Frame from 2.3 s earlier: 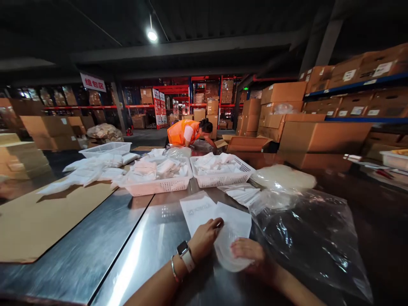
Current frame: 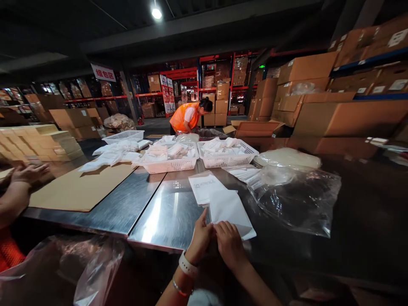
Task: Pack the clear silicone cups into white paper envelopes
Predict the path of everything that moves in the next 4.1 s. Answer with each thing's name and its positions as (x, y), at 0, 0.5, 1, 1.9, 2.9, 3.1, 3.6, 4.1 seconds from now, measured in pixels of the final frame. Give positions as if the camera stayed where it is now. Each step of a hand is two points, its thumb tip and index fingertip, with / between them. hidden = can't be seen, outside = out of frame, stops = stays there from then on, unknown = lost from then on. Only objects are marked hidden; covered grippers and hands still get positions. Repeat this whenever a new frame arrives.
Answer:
white paper envelope: (230, 213) (233, 221) (235, 230) (234, 237) (231, 234) (229, 234) (238, 230) (230, 228)

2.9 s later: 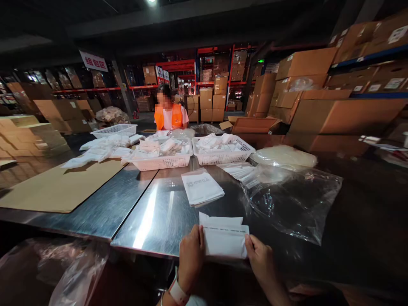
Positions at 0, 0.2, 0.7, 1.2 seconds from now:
white paper envelope: (224, 237) (222, 237) (231, 233) (223, 230)
left hand: (199, 227)/(202, 238) (200, 228)/(202, 238) (232, 248)/(232, 228) (224, 251)/(225, 225)
right hand: (245, 235)/(247, 251) (243, 234)/(244, 249) (246, 231)/(247, 233) (231, 238)/(234, 219)

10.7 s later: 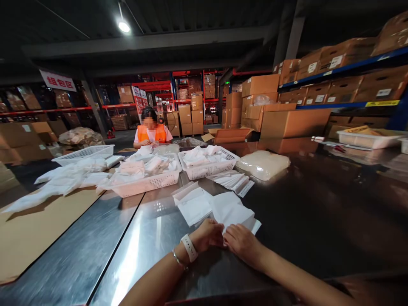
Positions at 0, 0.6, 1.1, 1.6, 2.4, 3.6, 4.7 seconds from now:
white paper envelope: (233, 213) (237, 228) (242, 230) (238, 232) (260, 238) (245, 253) (243, 238)
left hand: (229, 225)/(223, 233) (226, 232)/(217, 242) (223, 236)/(241, 229) (225, 225)/(235, 220) (248, 247)/(258, 239) (221, 258)/(233, 252) (224, 228)/(222, 244)
right hand: (227, 233)/(225, 239) outside (323, 259)/(309, 242) (283, 263)/(266, 257) (282, 225)/(279, 209) (275, 256)/(262, 252) (262, 236)/(263, 245)

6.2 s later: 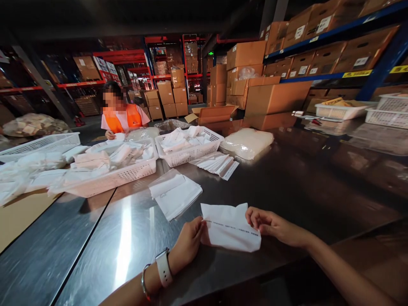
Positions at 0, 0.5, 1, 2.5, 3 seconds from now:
white paper envelope: (229, 227) (228, 227) (227, 227) (221, 225) (222, 215)
left hand: (205, 220)/(204, 234) (205, 220)/(205, 234) (203, 217)/(203, 231) (202, 211)/(195, 226) (217, 238)/(214, 208)
right hand: (260, 228)/(258, 230) (259, 225)/(261, 230) (247, 229)/(249, 232) (242, 227)/(251, 232) (243, 222)/(231, 209)

